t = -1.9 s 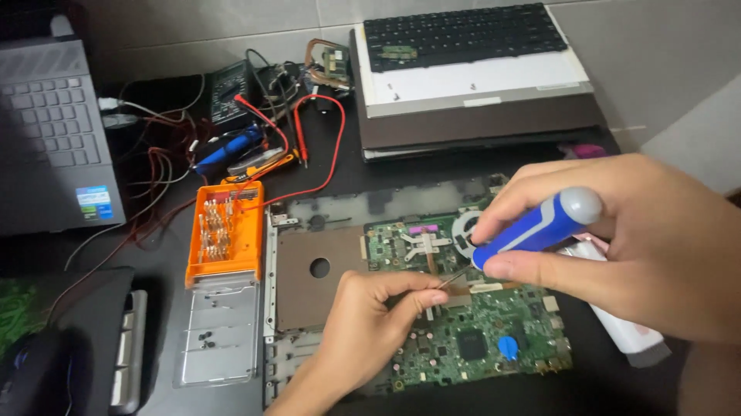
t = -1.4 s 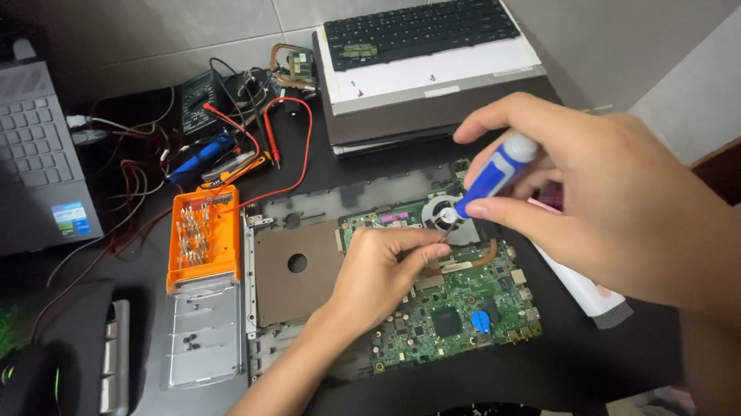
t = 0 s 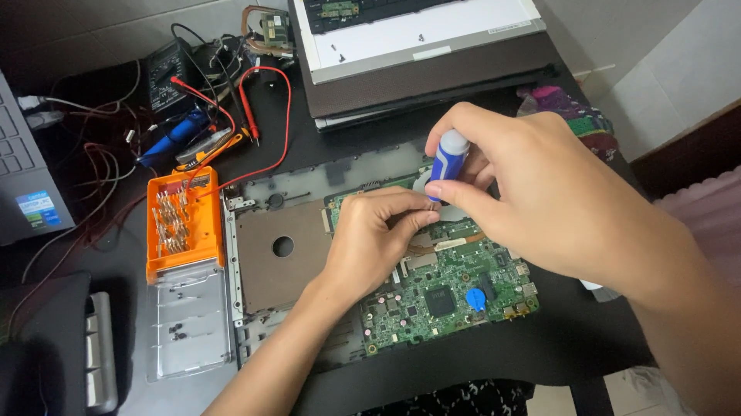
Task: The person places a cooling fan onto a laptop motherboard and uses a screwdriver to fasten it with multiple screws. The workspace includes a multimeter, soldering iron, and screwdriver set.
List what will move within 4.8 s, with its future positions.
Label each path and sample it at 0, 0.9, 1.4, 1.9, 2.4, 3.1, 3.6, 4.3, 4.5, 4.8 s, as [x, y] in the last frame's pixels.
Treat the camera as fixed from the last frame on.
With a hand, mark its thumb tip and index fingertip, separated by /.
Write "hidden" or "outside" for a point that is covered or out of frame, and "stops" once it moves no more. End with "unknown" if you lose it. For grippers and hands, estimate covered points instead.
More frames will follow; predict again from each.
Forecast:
blue and grey screwdriver: [447, 165] [446, 170] [440, 178] [434, 183] [433, 184] [437, 176] [444, 177] [453, 184] [445, 194] [454, 181]
left hand: [439, 215]/[439, 210] [437, 217]/[437, 212] [434, 215]/[431, 221] [431, 215]/[426, 229] [430, 215]/[421, 229] [438, 220]/[434, 216] [434, 219]/[428, 226] [432, 217]/[414, 236] [434, 219]/[408, 243] [438, 220]/[438, 220]
right hand: [438, 188]/[436, 168] [435, 193]/[436, 175] [445, 186]/[414, 150] [431, 185]/[400, 161] [434, 196]/[402, 157] [429, 185]/[456, 180] [434, 187]/[484, 191] [422, 190]/[502, 194] [441, 218]/[476, 202] [413, 195]/[504, 202]

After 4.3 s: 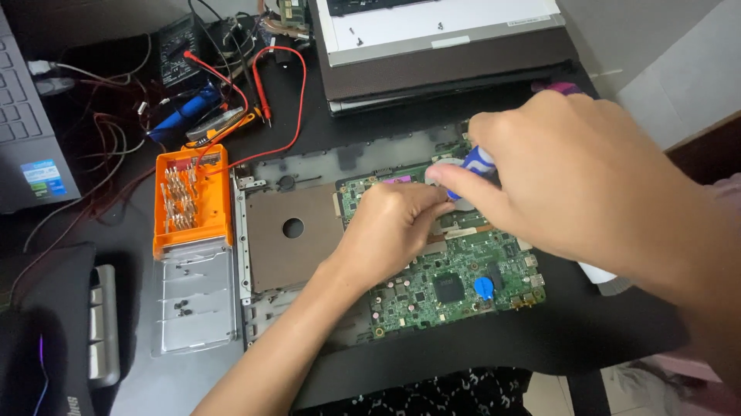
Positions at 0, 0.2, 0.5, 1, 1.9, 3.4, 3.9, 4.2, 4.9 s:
blue and grey screwdriver: [475, 168] [466, 178] [476, 164] [474, 176] [467, 166] [525, 4] outside [563, 5] [577, 68]
small black screw: hidden hidden hidden hidden [437, 23] [437, 23] [435, 20] [446, 39] [484, 95]
left hand: [448, 203]/[429, 221] [451, 204]/[423, 227] [455, 205]/[455, 205] [449, 207]/[445, 216] [444, 206]/[441, 214] [423, 189]/[432, 182] stops
right hand: [443, 173]/[523, 180] [460, 202]/[497, 187] [434, 178]/[527, 187] [449, 183]/[517, 191] [435, 178]/[502, 190] outside outside [532, 3]/outside [549, 71]/[562, 61]

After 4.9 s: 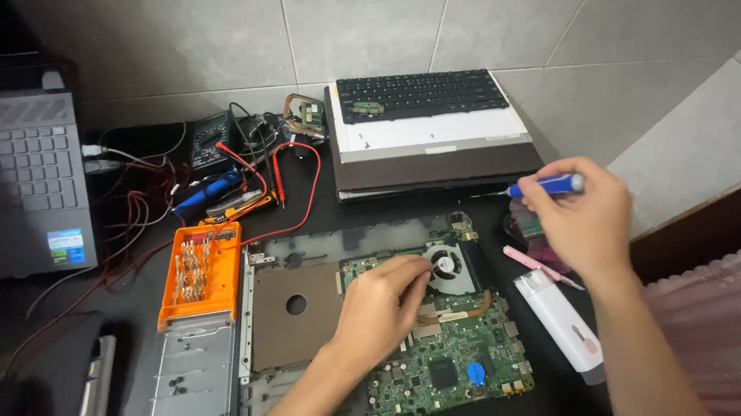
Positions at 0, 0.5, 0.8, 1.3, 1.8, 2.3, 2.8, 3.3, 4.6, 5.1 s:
blue and grey screwdriver: [544, 186] [530, 189] [546, 192] [548, 242] [542, 249] [515, 268] [505, 270] [530, 269] [555, 277] [552, 269]
small black screw: [472, 196] [459, 199] [451, 204] [425, 248] [431, 258] [432, 281] [429, 280] [433, 279] [441, 282] [448, 290]
left hand: [424, 277]/[432, 269] [424, 277]/[432, 269] [423, 275]/[431, 269] [420, 266]/[416, 240] [408, 259]/[414, 253] [406, 255]/[411, 249] [406, 255]/[411, 251] [407, 258]/[414, 251] [440, 288]/[446, 282] [446, 295]/[451, 289]
right hand: [523, 186]/[533, 180] [512, 186]/[521, 184] [521, 192]/[530, 186] [521, 244]/[530, 241] [518, 249]/[529, 248] [491, 271]/[494, 271] [480, 271]/[480, 271] [502, 277]/[510, 267] [526, 281]/[534, 275] [515, 270]/[540, 253]

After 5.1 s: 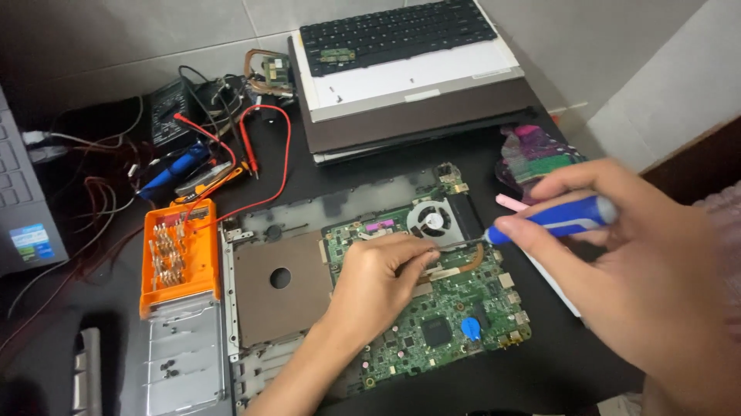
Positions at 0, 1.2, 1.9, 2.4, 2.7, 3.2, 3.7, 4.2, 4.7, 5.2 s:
blue and grey screwdriver: [546, 220] [573, 206] [590, 188] [583, 185] [590, 179] [595, 182] [580, 193] [590, 188] [578, 192] [571, 199]
small black screw: [439, 251] [459, 258] [500, 251] [505, 247] [501, 243] [500, 243] [497, 248] [495, 246] [493, 245] [500, 244]
left hand: [435, 258]/[441, 250] [457, 268]/[460, 261] [496, 264]/[498, 250] [499, 249]/[499, 230] [499, 255]/[491, 238] [498, 255]/[496, 248] [494, 258]/[490, 251] [495, 257]/[492, 250] [493, 255]/[491, 248] [495, 257]/[498, 247]
right hand: [505, 225]/[533, 203] [553, 213]/[557, 161] [558, 191]/[572, 162] [550, 191]/[566, 158] [556, 183]/[576, 150] [562, 183]/[578, 154] [538, 200]/[559, 164] [549, 188]/[578, 162] [535, 205]/[569, 167] [539, 212]/[549, 181]

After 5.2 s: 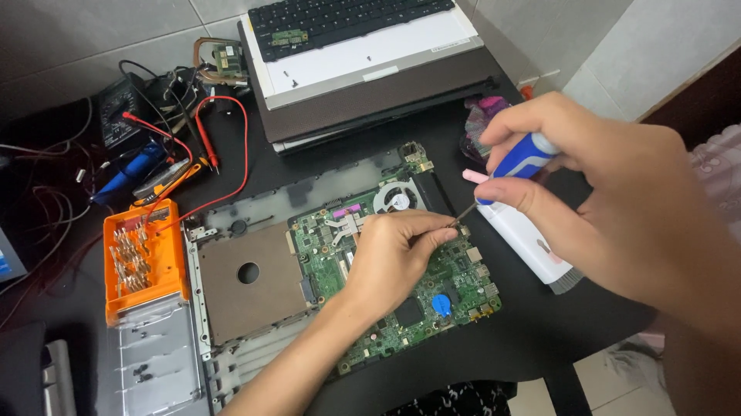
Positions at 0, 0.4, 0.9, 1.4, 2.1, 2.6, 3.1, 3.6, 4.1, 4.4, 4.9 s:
blue and grey screwdriver: [513, 169] [516, 163] [514, 169] [485, 200] [490, 199] [495, 200] [497, 199] [502, 202] [501, 202] [505, 201] [513, 164]
small black screw: [456, 221] [458, 220] hidden hidden hidden hidden [431, 259] [432, 261] hidden hidden hidden
left hand: [456, 234]/[460, 224] [458, 233]/[463, 218] [445, 220]/[452, 208] [426, 227]/[434, 225] [426, 272]/[426, 245] [438, 279]/[437, 258] [432, 272]/[436, 262] [431, 270]/[436, 261] [432, 269]/[437, 254] [431, 267]/[437, 239] [476, 216]/[482, 206]
right hand: [483, 184]/[492, 152] [485, 182]/[493, 147] [478, 186]/[492, 149] [462, 215]/[465, 187] [463, 213]/[469, 187] [471, 215]/[475, 181] [470, 214]/[476, 182] [478, 223]/[472, 180] [481, 222]/[471, 180] [484, 220]/[476, 179] [493, 180]/[488, 144]

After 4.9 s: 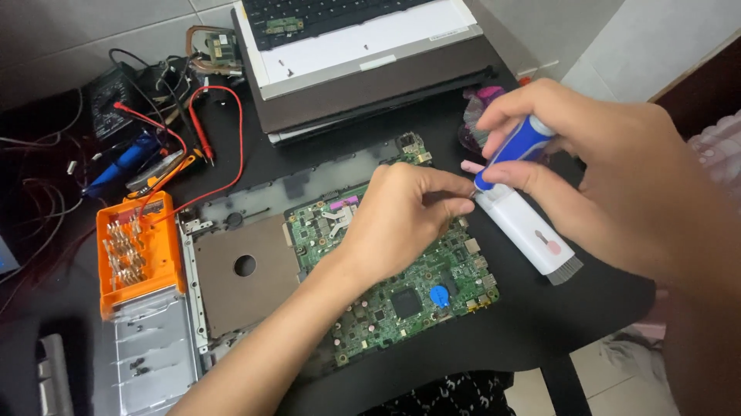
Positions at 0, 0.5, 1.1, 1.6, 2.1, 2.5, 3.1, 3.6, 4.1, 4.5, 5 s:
blue and grey screwdriver: [513, 153] [507, 149] [500, 153] [499, 160] [488, 153] [482, 171] [486, 167] [488, 166] [493, 171] [489, 172] [484, 176]
left hand: [475, 207]/[481, 197] [474, 200]/[477, 196] [472, 202]/[476, 194] [478, 206]/[477, 196] [470, 202]/[475, 195] [469, 204]/[473, 205] [474, 204]/[475, 203] [467, 203]/[465, 211] [473, 204]/[478, 207] [476, 197]/[456, 223] [478, 201]/[448, 225]
right hand: [493, 169]/[487, 133] [495, 164]/[487, 134] [487, 168]/[478, 142] [465, 181]/[491, 154] [472, 155]/[467, 138] [474, 176]/[448, 158] [470, 168]/[477, 171] [466, 169]/[519, 175] [472, 175]/[538, 179] [456, 213]/[483, 159] [464, 175]/[492, 187]

